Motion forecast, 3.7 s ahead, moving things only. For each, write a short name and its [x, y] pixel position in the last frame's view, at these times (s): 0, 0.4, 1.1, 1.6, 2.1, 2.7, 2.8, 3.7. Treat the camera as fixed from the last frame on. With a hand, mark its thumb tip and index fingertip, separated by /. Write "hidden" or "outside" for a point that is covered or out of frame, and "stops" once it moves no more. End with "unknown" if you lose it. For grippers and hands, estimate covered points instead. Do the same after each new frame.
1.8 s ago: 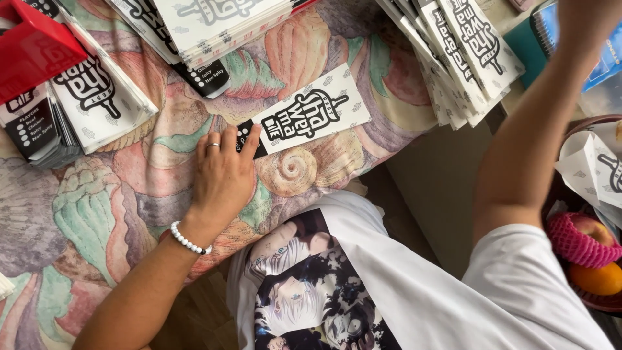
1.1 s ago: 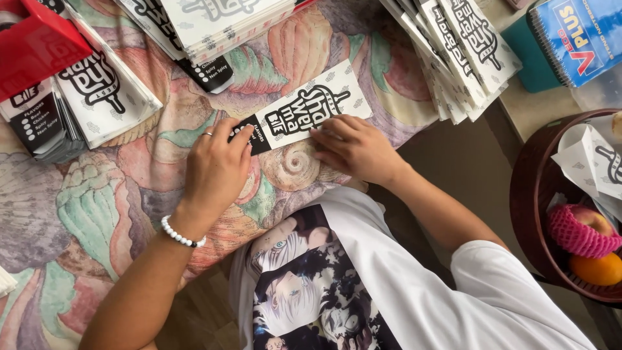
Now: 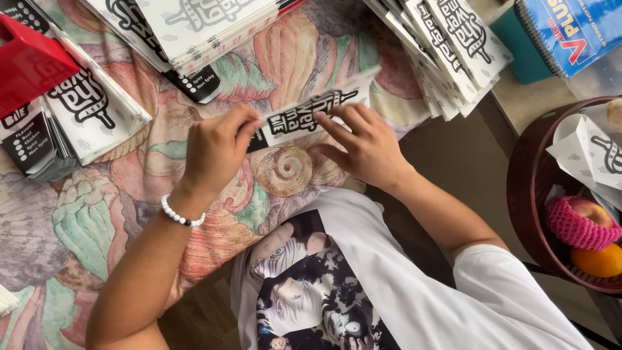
folded shawarma paper wrapper: [301, 115] [281, 128] [303, 110] [414, 28] stops
shawarma paper wrapper sheet: [209, 14] [209, 14] [209, 14] [209, 14] [187, 5] [183, 19] [184, 19] [187, 25]
left hand: [261, 122]/[255, 124] [225, 130]/[219, 131] [209, 132]/[199, 64] [189, 73]/[173, 24] [181, 41]/[178, 35] unknown
right hand: [315, 147]/[315, 116] [306, 127]/[311, 124] [357, 86]/[352, 83] outside [199, 32]/[202, 36] [200, 29]/[205, 29] [199, 25]/[202, 26] [201, 33]/[207, 34]

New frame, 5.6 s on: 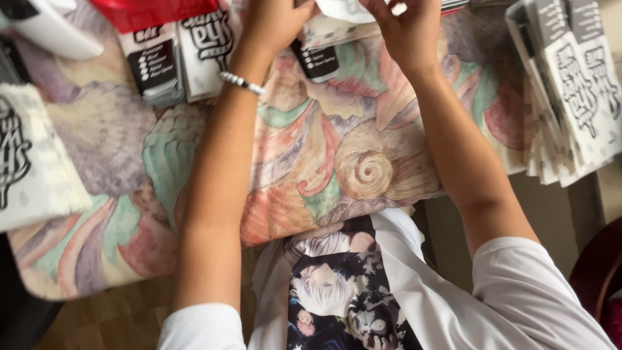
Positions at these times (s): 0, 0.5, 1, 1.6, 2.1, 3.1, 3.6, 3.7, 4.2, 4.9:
shawarma paper wrapper sheet: [352, 8] outside outside [377, 30] [360, 40] [366, 47] [365, 53] [364, 52] [363, 59] [378, 145]
right hand: [359, 2]/outside outside [368, 7]/outside [443, 31]/[443, 18] [441, 47]/[442, 21] [412, 64]/[418, 47] [423, 61]/[431, 35] [444, 52]/[462, 11] [401, 8]/[409, 2] [383, 81]/[382, 77]

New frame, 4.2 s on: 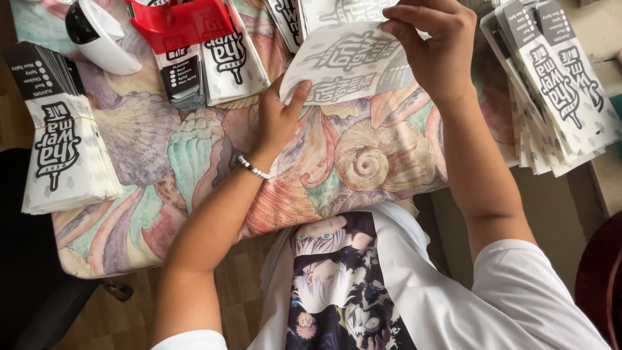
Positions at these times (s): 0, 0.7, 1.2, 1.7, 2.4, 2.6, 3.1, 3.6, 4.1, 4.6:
shawarma paper wrapper sheet: [355, 61] [373, 135] [361, 155] [357, 154] [358, 153] [355, 152] [356, 152] [359, 153] [367, 152] [372, 154]
left hand: [308, 86]/[311, 73] [290, 132]/[293, 111] [313, 106]/[316, 97] [310, 108]/[311, 105] [311, 103]/[309, 106] [315, 103]/[310, 106] [315, 112]/[313, 109] [302, 108]/[301, 108] [321, 130]/[337, 107] [321, 126]/[338, 109]
right hand: [381, 17]/[387, 12] [373, 79]/[373, 76] [351, 103]/[351, 108] [355, 106]/[352, 102] [367, 111]/[344, 104] [370, 109]/[340, 105] [367, 111]/[333, 108] [363, 114]/[330, 110] [404, 106]/[384, 106] [426, 109]/[399, 104]

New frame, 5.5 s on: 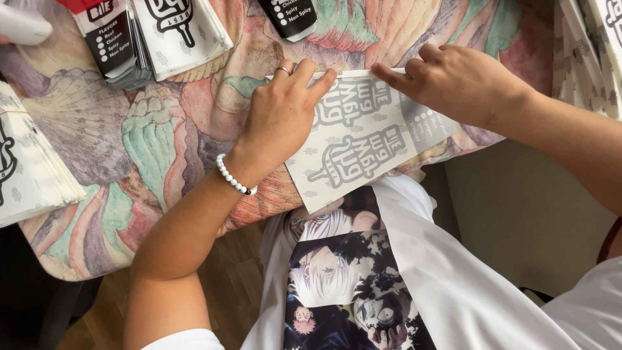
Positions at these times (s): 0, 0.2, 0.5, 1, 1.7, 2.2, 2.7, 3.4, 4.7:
left hand: [300, 95]/[333, 71] [299, 94]/[338, 68] [301, 93]/[335, 71] [300, 98]/[336, 68] [302, 89]/[314, 70] [297, 93]/[315, 73] [289, 86]/[308, 74] [295, 84]/[314, 73] [273, 87]/[310, 64]
right hand: [441, 74]/[377, 65] [435, 74]/[376, 64] [433, 74]/[378, 65] [458, 77]/[439, 68] [372, 86]/[369, 79] [385, 86]/[384, 85] [413, 70]/[410, 77] [359, 84]/[357, 81] [408, 83]/[406, 67]

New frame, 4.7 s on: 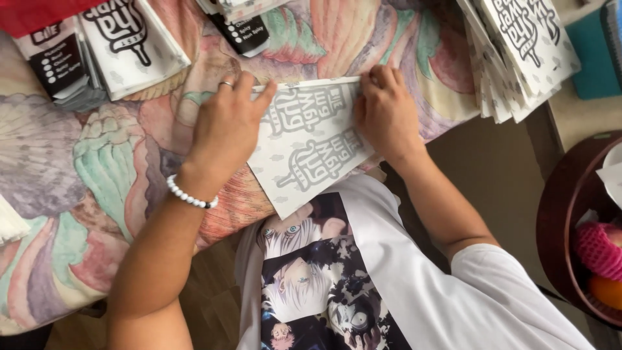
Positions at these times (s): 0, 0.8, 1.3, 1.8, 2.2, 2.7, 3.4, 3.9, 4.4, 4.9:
shawarma paper wrapper sheet: [316, 136] [321, 132] [332, 132] [332, 58] [329, 45] [338, 89] [310, 79] [316, 79] [332, 79] [328, 86]
left hand: [237, 104]/[271, 82] [306, 97]/[294, 83] [339, 101]/[330, 90] [289, 61]/[278, 75] [295, 82]/[294, 82] [260, 93]/[243, 50] [233, 75]/[234, 69] [246, 83]/[244, 81] [266, 121]/[266, 127] [262, 124]/[260, 135]
right hand: [360, 94]/[357, 80] [384, 86]/[377, 76] [437, 59]/[439, 41] [383, 79]/[370, 44] [385, 43]/[383, 51] [331, 36]/[340, 27] unknown

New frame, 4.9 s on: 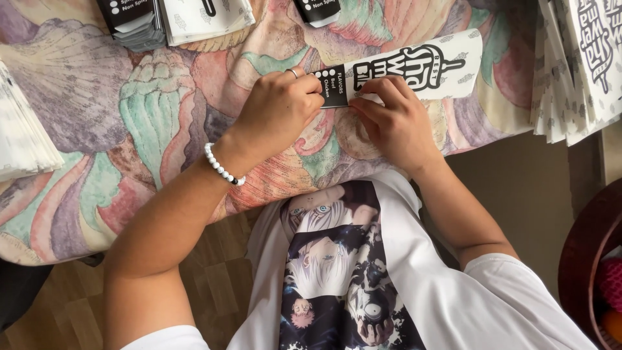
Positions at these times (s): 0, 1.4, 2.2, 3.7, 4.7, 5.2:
shawarma paper wrapper sheet: [392, 72] [394, 70] [397, 72] [394, 73] [403, 66] [387, 71]
left hand: [313, 99]/[309, 110] [314, 102]/[316, 113] [319, 102]/[314, 110] [312, 105]/[343, 104] [327, 112]/[346, 109] [319, 113]/[340, 107]
right hand: [355, 103]/[355, 103] [381, 101]/[384, 102] [387, 105]/[382, 97] [436, 94]/[431, 91] [349, 71]/[349, 64] [367, 54]/[372, 57]

